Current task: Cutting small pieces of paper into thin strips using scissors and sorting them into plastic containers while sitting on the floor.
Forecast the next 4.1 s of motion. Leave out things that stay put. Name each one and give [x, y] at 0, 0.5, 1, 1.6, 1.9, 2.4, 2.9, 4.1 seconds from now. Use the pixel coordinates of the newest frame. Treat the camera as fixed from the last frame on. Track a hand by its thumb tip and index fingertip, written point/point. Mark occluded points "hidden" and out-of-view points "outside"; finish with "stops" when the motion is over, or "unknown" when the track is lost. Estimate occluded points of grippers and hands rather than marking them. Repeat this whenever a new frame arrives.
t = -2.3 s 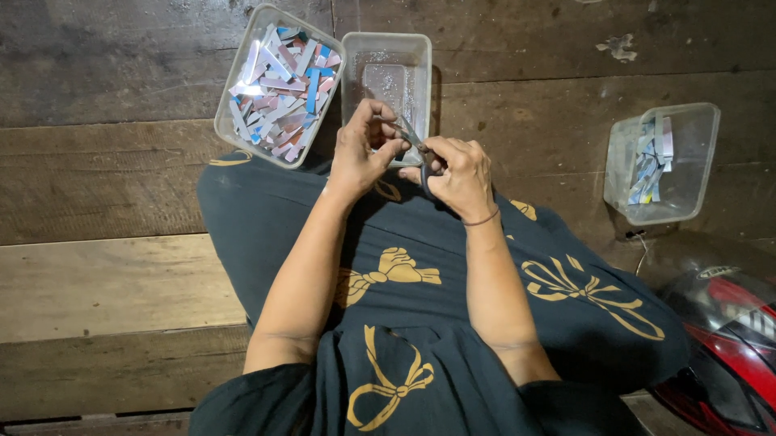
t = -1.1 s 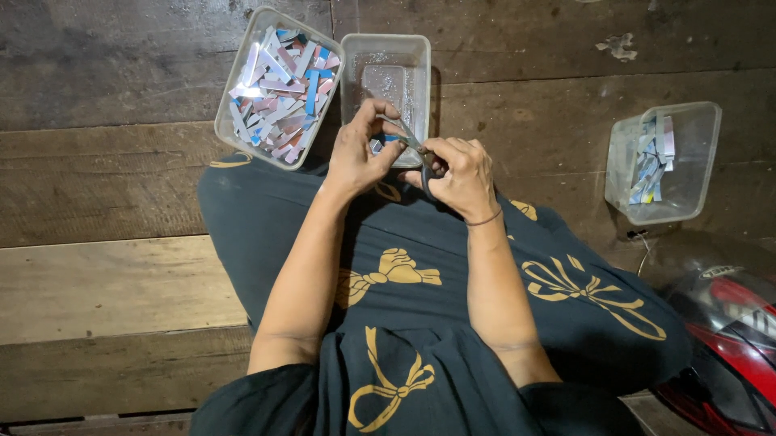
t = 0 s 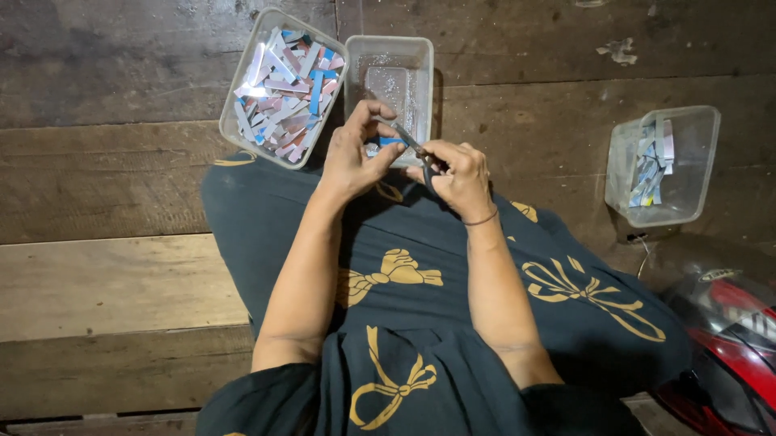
black-handled scissors: [422, 155] [421, 160] [423, 160] [448, 159] [456, 151] [458, 145] [429, 141] [492, 136]
nearly empty clear plastic tub: [389, 93] [389, 93] [389, 93] [389, 93] [389, 93] [389, 93] [389, 93] [432, 82]
left hand: [401, 146]/[394, 115] [404, 151]/[397, 122] [405, 151]/[396, 119] [378, 127]/[377, 117] [334, 98]/[333, 93] [372, 139]/[388, 123] [372, 111]/[379, 103] [395, 88]/[394, 25]
right hand: [403, 170]/[419, 153] [396, 182]/[419, 157] [398, 181]/[420, 159] [417, 164]/[435, 147] [426, 158]/[440, 142] [426, 146]/[445, 130] [409, 154]/[431, 140] [481, 125]/[494, 118]

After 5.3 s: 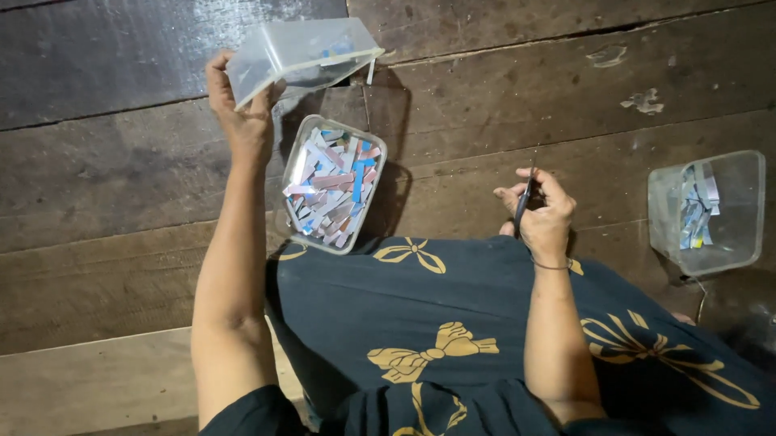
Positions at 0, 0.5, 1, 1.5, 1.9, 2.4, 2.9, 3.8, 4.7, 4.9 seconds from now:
black-handled scissors: [527, 194] [525, 196] [523, 195] [524, 194] [525, 196] [515, 194] [516, 193] [492, 205] [608, 189] [606, 189]
clear plastic tub full of paper strips: [331, 184] [331, 184] [331, 184] [331, 184] [331, 184] [331, 184] [331, 184] [332, 183] [546, 130] [553, 129]
nearly empty clear plastic tub: [303, 61] [309, 81] [322, 96] [323, 100] [273, 69] [195, 96] stops
left hand: [267, 78]/[243, 60] [273, 91]/[249, 70] [276, 96]/[265, 79] [285, 99]/[271, 85] [238, 83]/[207, 79] [149, 119]/[94, 171] [367, 75]/[360, 47] [297, 199]/[303, 188] [498, 132]/[494, 128] [479, 150]/[490, 112]
right hand: [497, 193]/[519, 176] [496, 193]/[517, 177] [493, 194]/[515, 176] [493, 194]/[516, 176] [495, 193]/[518, 174] [486, 197]/[509, 178] [488, 196]/[509, 178] [465, 205]/[478, 186] [575, 181]/[600, 172] [573, 180]/[599, 170]

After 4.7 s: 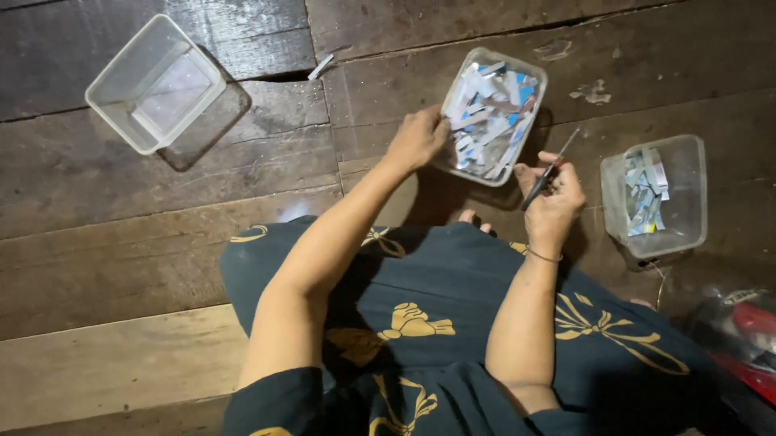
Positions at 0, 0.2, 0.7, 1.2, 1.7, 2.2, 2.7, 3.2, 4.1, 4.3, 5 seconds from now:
black-handled scissors: [549, 172] [546, 171] [543, 170] [536, 165] [528, 171] [526, 170] [524, 171] [519, 173] [526, 181] [525, 170] [534, 166]
left hand: [451, 122]/[450, 119] [428, 137]/[435, 100] [329, 92]/[308, 39] [351, 134]/[352, 99] [361, 149]/[362, 104] [363, 145]/[359, 91] [382, 131]/[366, 73] [314, 169]/[320, 112] [390, 66]/[369, 14] [373, 80]/[347, 30] [169, 118]/[104, 135]
right hand: [518, 165]/[542, 156] [516, 164]/[540, 153] [513, 162]/[533, 156] [510, 158]/[528, 151] [503, 162]/[521, 155] [498, 163]/[520, 154] [497, 162]/[518, 154] [495, 163]/[514, 154] [510, 167]/[523, 155] [501, 162]/[520, 155] [508, 166]/[522, 160]

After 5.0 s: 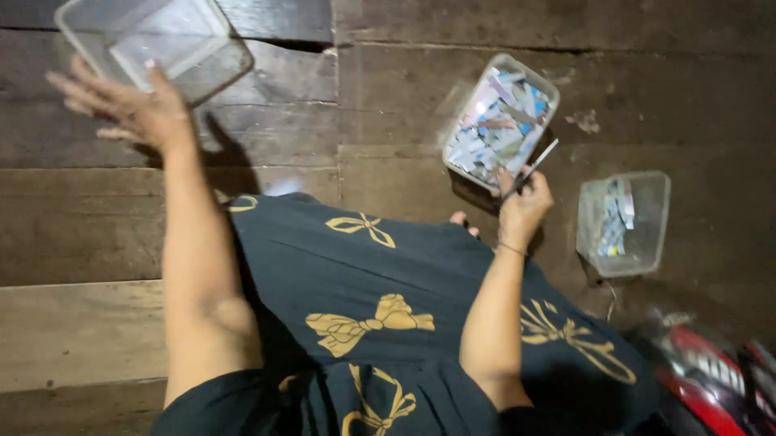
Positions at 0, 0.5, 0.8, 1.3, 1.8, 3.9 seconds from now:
black-handled scissors: [526, 174] [563, 191] [628, 229] [604, 210] [564, 187] outside
clear plastic tub full of paper strips: [501, 125] [496, 104] [496, 104] [496, 104] [496, 104] [669, 390]
left hand: [149, 58]/[67, 60] [412, 190]/[417, 172] [533, 225]/[557, 202] [417, 205]/[439, 162] [363, 133]/[356, 70] [205, 93]/[218, 91]
right hand: [502, 171]/[516, 167] [561, 168]/[566, 167] [626, 211]/[633, 209] [609, 191]/[609, 189] [547, 169]/[555, 172] [672, 424]/[687, 434]

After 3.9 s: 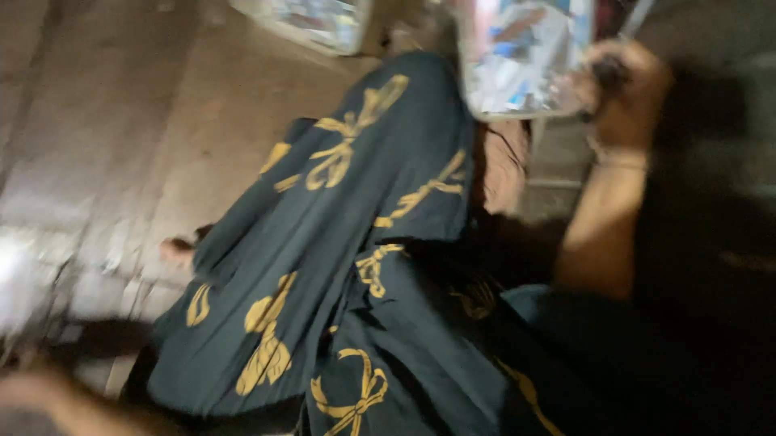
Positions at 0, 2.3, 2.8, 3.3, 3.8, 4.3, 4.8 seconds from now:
black-handled scissors: [614, 63] hidden outside [307, 7] [260, 120] [269, 145] [257, 137]
clear plastic tub full of paper strips: [527, 51] outside hidden hidden hidden hidden hidden
nearly empty clear plastic tub: hidden [50, 176] [56, 148] [71, 188] [81, 231] stops
clear plastic tub with a few paper pieces: [309, 18] [309, 18] outside [207, 42] [158, 175] [149, 214] [149, 214]
left hand: outside [134, 233]/[64, 228] [156, 215]/[89, 195] [138, 208]/[139, 210] [132, 195]/[124, 186] [166, 174]/[159, 167] [162, 209]/[107, 176]
right hand: [565, 71]/[583, 62] outside outside [300, 39]/[296, 14] [253, 142]/[248, 123] [263, 156]/[249, 140] [239, 160]/[226, 121]

